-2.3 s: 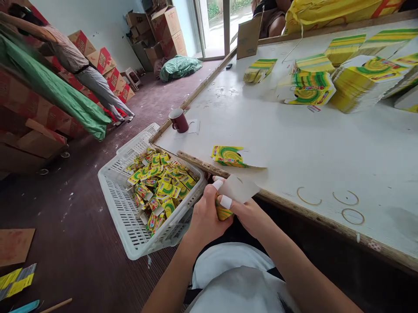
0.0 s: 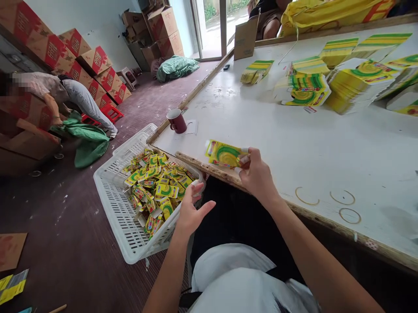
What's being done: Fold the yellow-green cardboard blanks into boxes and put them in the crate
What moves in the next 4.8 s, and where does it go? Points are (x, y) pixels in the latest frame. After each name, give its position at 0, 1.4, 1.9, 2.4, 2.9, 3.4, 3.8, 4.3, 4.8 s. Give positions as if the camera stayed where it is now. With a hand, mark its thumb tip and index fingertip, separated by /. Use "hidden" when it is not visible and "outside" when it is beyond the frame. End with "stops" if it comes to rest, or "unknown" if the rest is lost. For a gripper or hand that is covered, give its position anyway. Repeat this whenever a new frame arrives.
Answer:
yellow-green cardboard box blank: (227, 155) (209, 193) (224, 198) (225, 199) (214, 198) (213, 196) hidden hidden hidden
yellow-green cardboard box blank: hidden (230, 157) (230, 157) (230, 157) (230, 157) (230, 157) (228, 157) (186, 191) (201, 192)
left hand: (215, 200)/(201, 182) (218, 209)/(199, 172) (225, 207)/(216, 191) (225, 209)/(220, 192) (212, 209)/(209, 192) (211, 207)/(208, 189) (181, 197)/(165, 185) (162, 189)/(189, 177) (190, 185)/(196, 186)
right hand: (239, 169)/(238, 154) (224, 196)/(217, 205) (220, 186)/(214, 179) (216, 196)/(209, 178) (217, 204)/(206, 189) (213, 204)/(212, 175) (239, 161)/(232, 155) (199, 215)/(199, 189) (215, 197)/(208, 193)

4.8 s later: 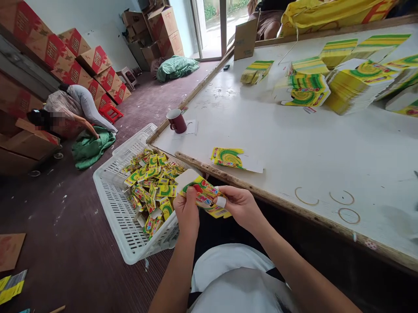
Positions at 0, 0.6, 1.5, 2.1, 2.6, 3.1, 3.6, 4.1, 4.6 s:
yellow-green cardboard box blank: (201, 191) (218, 193) (214, 197) (183, 180) hidden hidden hidden hidden hidden
yellow-green cardboard box blank: (231, 158) (231, 158) (231, 158) (231, 158) (229, 157) (195, 191) (205, 190) (217, 195) (225, 198)
left hand: (190, 185)/(196, 186) (230, 209)/(212, 182) (216, 206)/(209, 187) (192, 189)/(170, 175) (205, 197)/(197, 184) (177, 185)/(196, 175) (198, 187)/(199, 186) (224, 210)/(214, 186) (227, 207)/(214, 189)
right hand: (216, 197)/(209, 193) (225, 188)/(231, 161) (217, 203)/(211, 180) (218, 184)/(225, 158) (241, 168)/(235, 157) (210, 209)/(209, 186) (215, 198)/(211, 194) (223, 195)/(213, 186) (224, 190)/(211, 186)

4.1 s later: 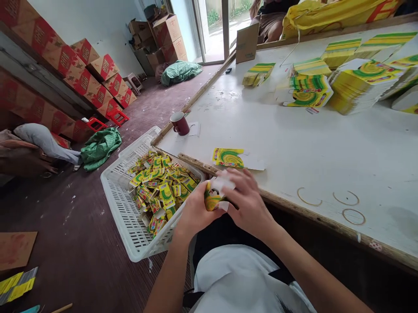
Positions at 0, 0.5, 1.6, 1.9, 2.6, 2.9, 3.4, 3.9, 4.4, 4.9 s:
yellow-green cardboard box blank: (216, 193) (223, 197) (217, 196) (217, 193) hidden hidden hidden hidden hidden hidden
yellow-green cardboard box blank: (231, 158) (231, 158) (231, 158) (231, 158) (229, 156) (191, 190) (206, 189) (218, 190) (224, 198) (216, 195)
left hand: (224, 209)/(214, 186) (227, 206)/(214, 188) (215, 208)/(210, 190) (219, 206)/(209, 187) (210, 198)/(195, 184) (172, 188)/(194, 170) (198, 183)/(197, 179) (224, 205)/(211, 184) (225, 208)/(222, 187) (213, 204)/(209, 189)
right hand: (222, 194)/(212, 185) (222, 189)/(211, 185) (223, 207)/(217, 200) (220, 197)/(215, 177) (240, 168)/(239, 152) (201, 213)/(202, 186) (221, 189)/(213, 187) (224, 190)/(237, 159) (216, 199)/(216, 171) (218, 201)/(218, 170)

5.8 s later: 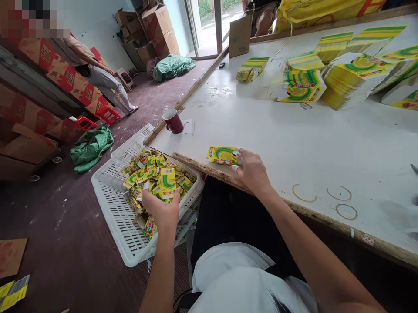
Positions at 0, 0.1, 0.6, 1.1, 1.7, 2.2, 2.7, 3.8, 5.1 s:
yellow-green cardboard box blank: (225, 156) (225, 156) (188, 195) (197, 192) (214, 188) (216, 192) (222, 198) (210, 198) hidden
yellow-green cardboard box blank: hidden hidden (226, 157) (226, 157) (226, 157) (226, 157) (226, 157) (226, 157) (202, 190)
left hand: (179, 187)/(151, 182) (186, 190)/(162, 181) (169, 189)/(189, 176) (193, 189)/(195, 190) (221, 203)/(203, 182) (224, 206)/(204, 182) (221, 209)/(215, 193) (215, 209)/(205, 186) (196, 188)/(197, 185)
right hand: (235, 165)/(233, 152) (240, 164)/(233, 154) (203, 217)/(201, 190) (207, 199)/(207, 198) (223, 186)/(235, 156) (227, 181)/(221, 177) (218, 190)/(209, 181) (210, 214)/(208, 178) (208, 201)/(209, 194)

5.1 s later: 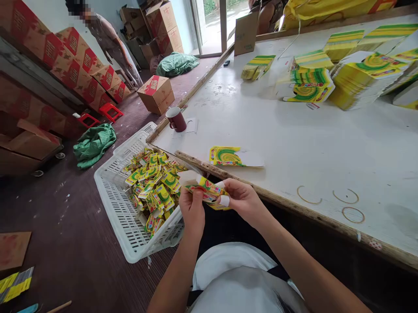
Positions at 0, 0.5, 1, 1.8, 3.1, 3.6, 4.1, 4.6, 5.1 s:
yellow-green cardboard box blank: (204, 190) (215, 192) (225, 200) (219, 199) (169, 179) hidden hidden hidden hidden
yellow-green cardboard box blank: (229, 156) (229, 156) (229, 156) (229, 156) (229, 156) (227, 152) (200, 196) (215, 191) (233, 198)
left hand: (198, 188)/(199, 184) (225, 212)/(212, 181) (229, 209)/(218, 193) (225, 203)/(217, 185) (188, 190)/(169, 178) (216, 197)/(199, 180) (179, 186)/(193, 185) (216, 204)/(197, 174) (233, 215)/(224, 191)
right hand: (211, 201)/(211, 193) (219, 200)/(206, 201) (223, 181)/(229, 167) (227, 200)/(213, 187) (231, 170)/(235, 151) (234, 167)/(239, 152) (202, 213)/(204, 196) (233, 192)/(218, 197) (217, 192)/(215, 174)

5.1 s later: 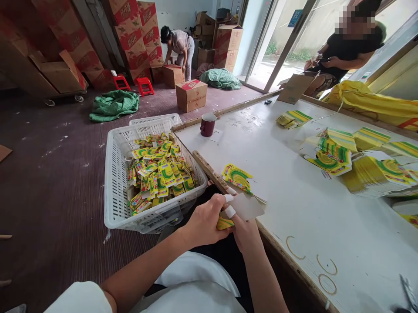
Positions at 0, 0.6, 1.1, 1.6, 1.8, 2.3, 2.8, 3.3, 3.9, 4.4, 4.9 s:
yellow-green cardboard box blank: (231, 214) (221, 202) (222, 209) hidden hidden hidden hidden hidden hidden hidden hidden
yellow-green cardboard box blank: (238, 178) (238, 178) (238, 178) (240, 178) (239, 177) (215, 189) (206, 197) (228, 189) (235, 199) (238, 212) (225, 208)
left hand: (226, 228)/(229, 204) (213, 213)/(216, 196) (218, 222)/(220, 204) (203, 198)/(197, 178) (215, 210)/(210, 190) (211, 182)/(222, 178) (202, 195)/(203, 189) (219, 190)/(209, 167) (233, 218)/(225, 193) (232, 227)/(236, 203) unknown
right hand: (224, 202)/(226, 186) (225, 207)/(223, 189) (219, 220)/(217, 211) (250, 192)/(249, 180) (251, 194)/(252, 180) (206, 214)/(215, 196) (205, 214)/(206, 207) (250, 201)/(238, 199) (240, 200)/(236, 183) (237, 202)/(230, 187) (227, 213)/(217, 202)

